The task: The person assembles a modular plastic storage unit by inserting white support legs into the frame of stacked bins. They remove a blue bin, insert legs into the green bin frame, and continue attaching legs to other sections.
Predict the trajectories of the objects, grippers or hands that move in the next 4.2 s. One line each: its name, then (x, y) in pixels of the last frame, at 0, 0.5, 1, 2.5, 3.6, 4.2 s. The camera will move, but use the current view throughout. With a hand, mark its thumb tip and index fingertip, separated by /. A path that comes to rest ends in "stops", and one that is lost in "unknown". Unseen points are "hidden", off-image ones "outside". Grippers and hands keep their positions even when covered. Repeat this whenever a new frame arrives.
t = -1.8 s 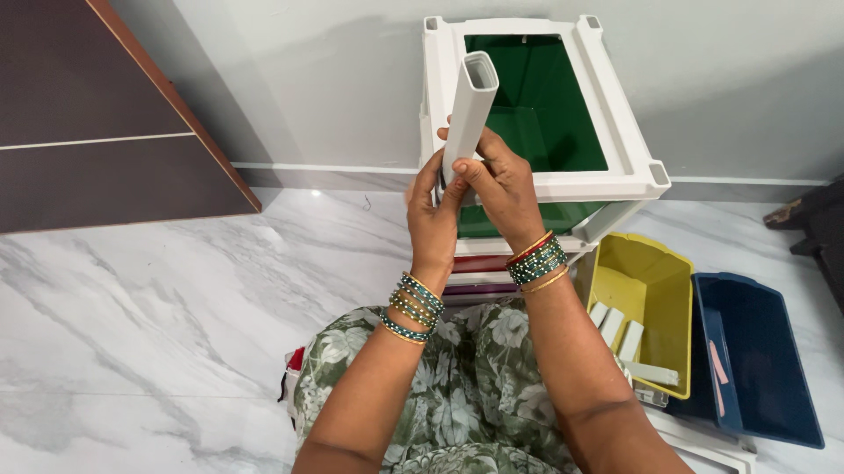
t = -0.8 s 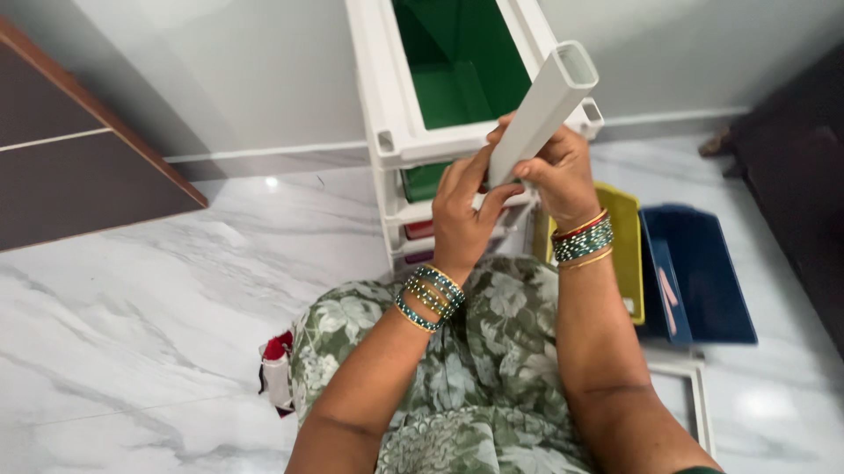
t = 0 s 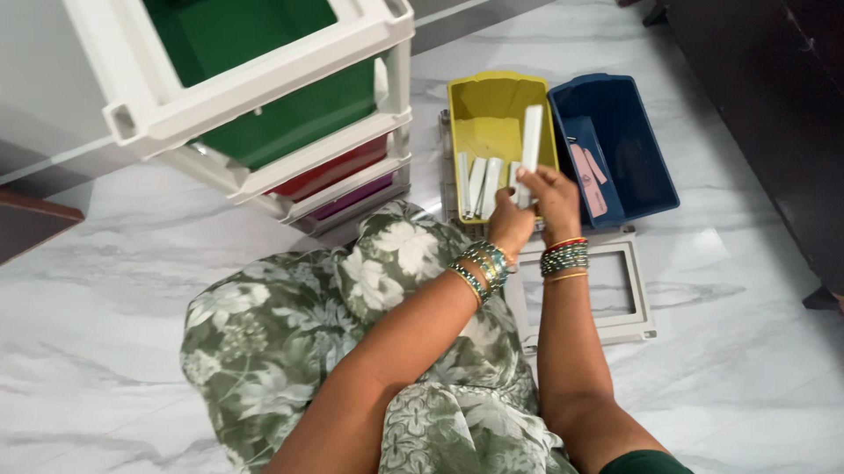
white plastic support leg: (529, 154) (496, 184) (502, 185) hidden hidden hidden
green plastic bin: (261, 63) (261, 63) (261, 63) (261, 63) (244, 54) (246, 64)
white storage rack with red and purple drawers: (323, 165) (323, 165) (323, 165) (323, 165) (326, 211) (330, 215)
left hand: (536, 202)/(513, 190) (518, 215)/(501, 208) (526, 211)/(494, 195) (239, 157)/(204, 130) (155, 174)/(114, 134) (188, 192)/(114, 139)
right hand: (520, 175)/(521, 175) (501, 180)/(505, 201) (483, 191)/(490, 206) (453, 37)/outside (417, 123)/(412, 57) (414, 138)/(412, 57)

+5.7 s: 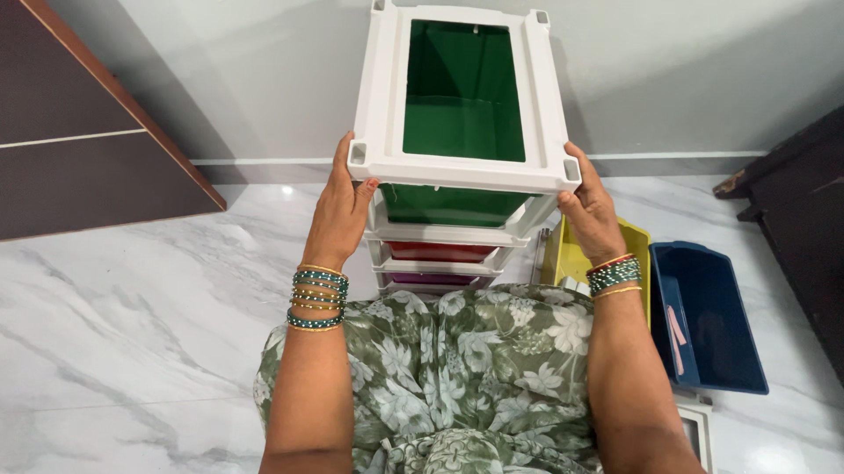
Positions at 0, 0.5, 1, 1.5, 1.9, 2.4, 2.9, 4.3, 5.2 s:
white rectangular plastic frame: (463, 95) (466, 89) (465, 89) (456, 88) (467, 101) (474, 98) (472, 97) (418, 120) (459, 112)
green plastic bin: (462, 112) (464, 107) (463, 106) (453, 106) (460, 118) (468, 113) (467, 111) (417, 133) (457, 124)
white storage rack with red and purple drawers: (444, 244) (442, 243) (440, 245) (431, 243) (415, 241) (423, 241) (428, 224) (409, 252) (416, 243)
left hand: (376, 176)/(347, 132) (377, 172)/(346, 130) (377, 171)/(346, 132) (359, 160)/(336, 122) (344, 130)/(330, 99) (352, 126)/(325, 102) (472, 278)/(443, 262) (302, 214)/(279, 197) (381, 161)/(369, 132)
right hand: (557, 193)/(570, 147) (570, 177)/(580, 141) (574, 174)/(580, 143) (560, 189)/(569, 155) (494, 246)/(541, 202) (500, 236)/(518, 207) (584, 167)/(611, 132) (521, 256)/(515, 241) (458, 269)/(458, 263)

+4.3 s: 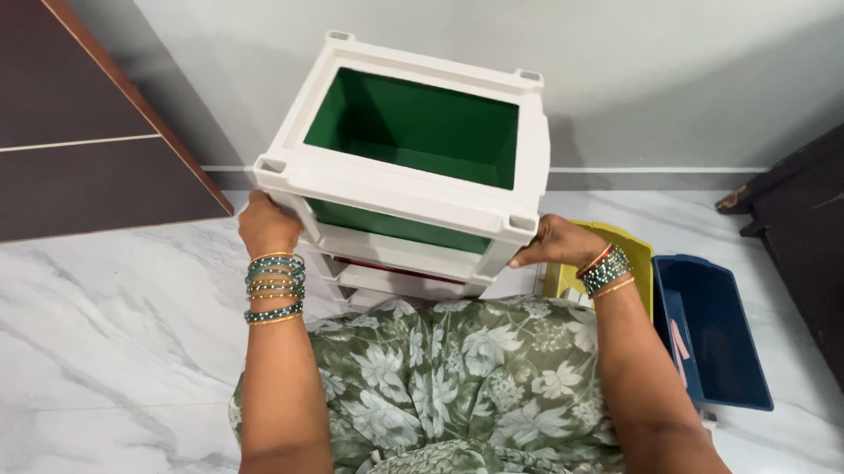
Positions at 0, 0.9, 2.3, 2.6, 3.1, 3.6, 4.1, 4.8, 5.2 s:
white rectangular plastic frame: (413, 129) (453, 122) (451, 134) (449, 129) (450, 127) stops
green plastic bin: (411, 141) (450, 133) stops
white storage rack with red and purple drawers: (402, 259) (409, 251) (394, 243) (394, 243) (394, 243) (394, 243) (394, 243) (397, 246) (405, 244)
left hand: (297, 220)/(275, 202) (376, 169)/(365, 140) (443, 257)/(435, 218) (442, 255)/(437, 218) (432, 245)/(446, 225) (424, 237)/(443, 221) (430, 236)/(452, 229) (485, 273)/(425, 219) (456, 267)/(415, 214)
right hand: (515, 265)/(510, 250) (450, 278)/(450, 272) (449, 269)/(468, 223) (448, 267)/(467, 223) (441, 267)/(463, 214) (436, 270)/(461, 213) (436, 264)/(467, 208) (579, 176)/(592, 149) (550, 187)/(562, 161)

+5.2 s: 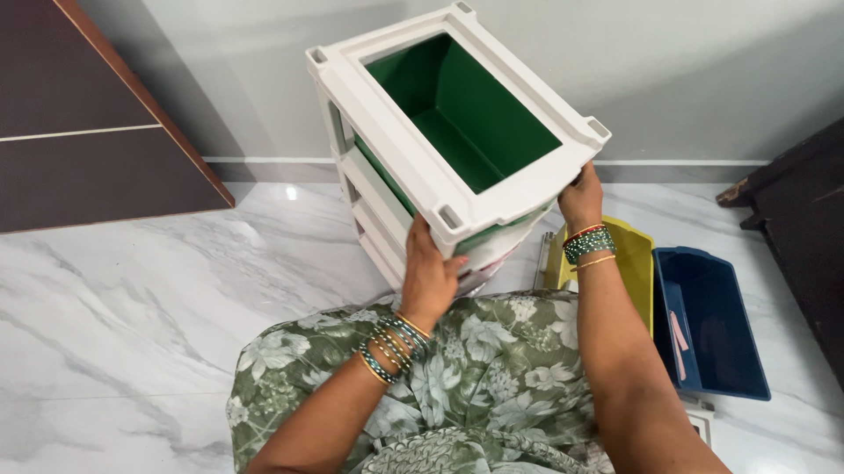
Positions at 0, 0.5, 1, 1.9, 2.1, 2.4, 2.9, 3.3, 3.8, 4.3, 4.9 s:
white rectangular plastic frame: (459, 115) (423, 98) (419, 93) (419, 92) (419, 92) (417, 94) (419, 92) (420, 96) (431, 94) (436, 77) (433, 69)
green plastic bin: (456, 126) (422, 121) stops
white storage rack with red and purple drawers: (411, 234) (417, 251) (408, 255) stops
left hand: (463, 257)/(421, 205) (344, 203)/(310, 168) (417, 196)/(417, 161) (501, 203)/(511, 164) (505, 201)/(510, 163) (505, 198)/(510, 162) (507, 201)/(504, 160) (323, 135)/(264, 119) (337, 139)/(315, 128) (343, 147)/(315, 126) (344, 152)/(310, 126)
right hand: (555, 177)/(568, 151) (494, 224)/(508, 187) (506, 203)/(525, 162) (518, 200)/(533, 162) (521, 196)/(532, 161) (524, 195)/(533, 158) (522, 194)/(533, 157) (521, 194)/(535, 153) (530, 187)/(538, 151) (544, 182)/(545, 149) (549, 183)/(547, 150)

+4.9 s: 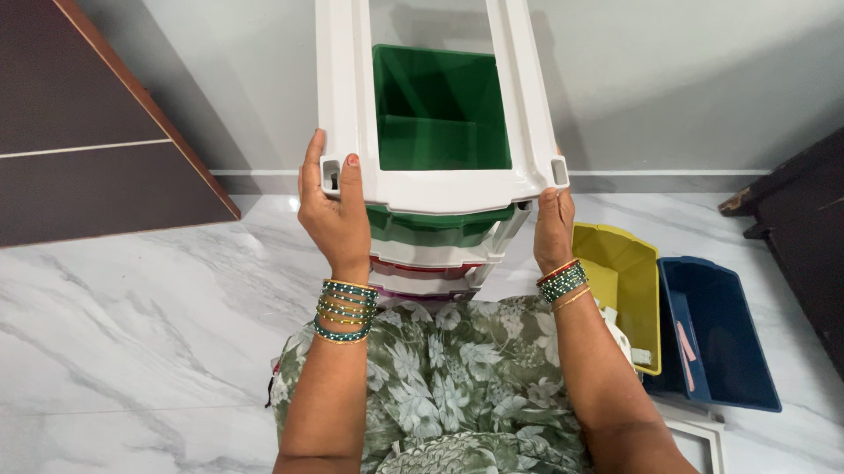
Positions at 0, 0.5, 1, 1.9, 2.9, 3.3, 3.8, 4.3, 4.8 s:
white rectangular plastic frame: (439, 76) (507, 91) (696, 200) (711, 438) (646, 419) stops
left hand: (353, 158)/(319, 132) (420, 158)/(378, 121) (588, 245)/(575, 190) (617, 431)/(618, 383) outside outside outside outside (261, 393)/(263, 371)
right hand: (553, 188)/(551, 156) (632, 183)/(602, 149) (689, 316)/(670, 293) outside outside (682, 431)/(681, 403) (600, 403)/(604, 372) (577, 388)/(583, 371) (513, 309)/(513, 266)

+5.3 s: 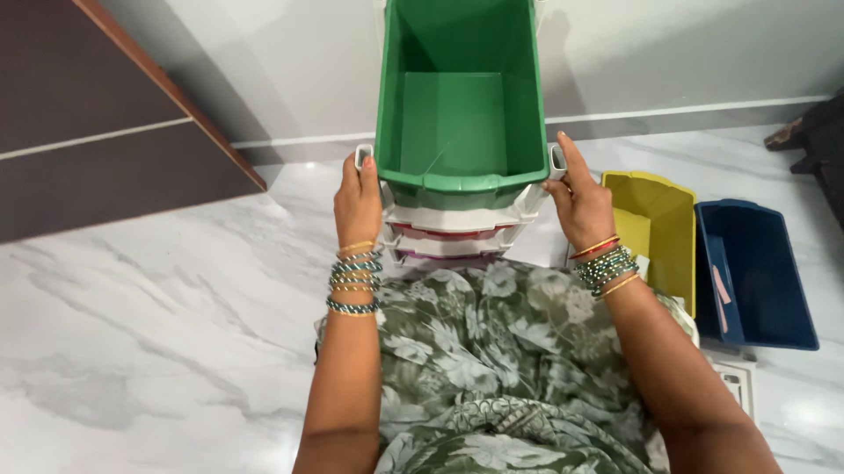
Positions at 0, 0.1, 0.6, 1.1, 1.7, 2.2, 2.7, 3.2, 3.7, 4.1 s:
green plastic bin: (460, 99) (460, 99) (460, 99) (458, 94) (458, 95) (426, 86) (626, 123) (764, 159) (764, 185) (824, 220)
left hand: (366, 162)/(363, 156) (368, 165)/(363, 158) (382, 153)/(370, 147) (426, 185)/(394, 135) (428, 197)/(400, 122) (403, 142)/(363, 77) (584, 195)/(551, 102) (655, 253)/(653, 161) (693, 266)/(685, 189) (733, 318)/(724, 259)
right hand: (544, 187)/(563, 134) (548, 180)/(561, 130) (554, 164)/(567, 115) (518, 179)/(516, 152) (524, 170)/(516, 167) (549, 166)/(540, 171) (695, 228)/(701, 228) (784, 288)/(788, 289) (782, 302)/(754, 277) (796, 307)/(785, 292)

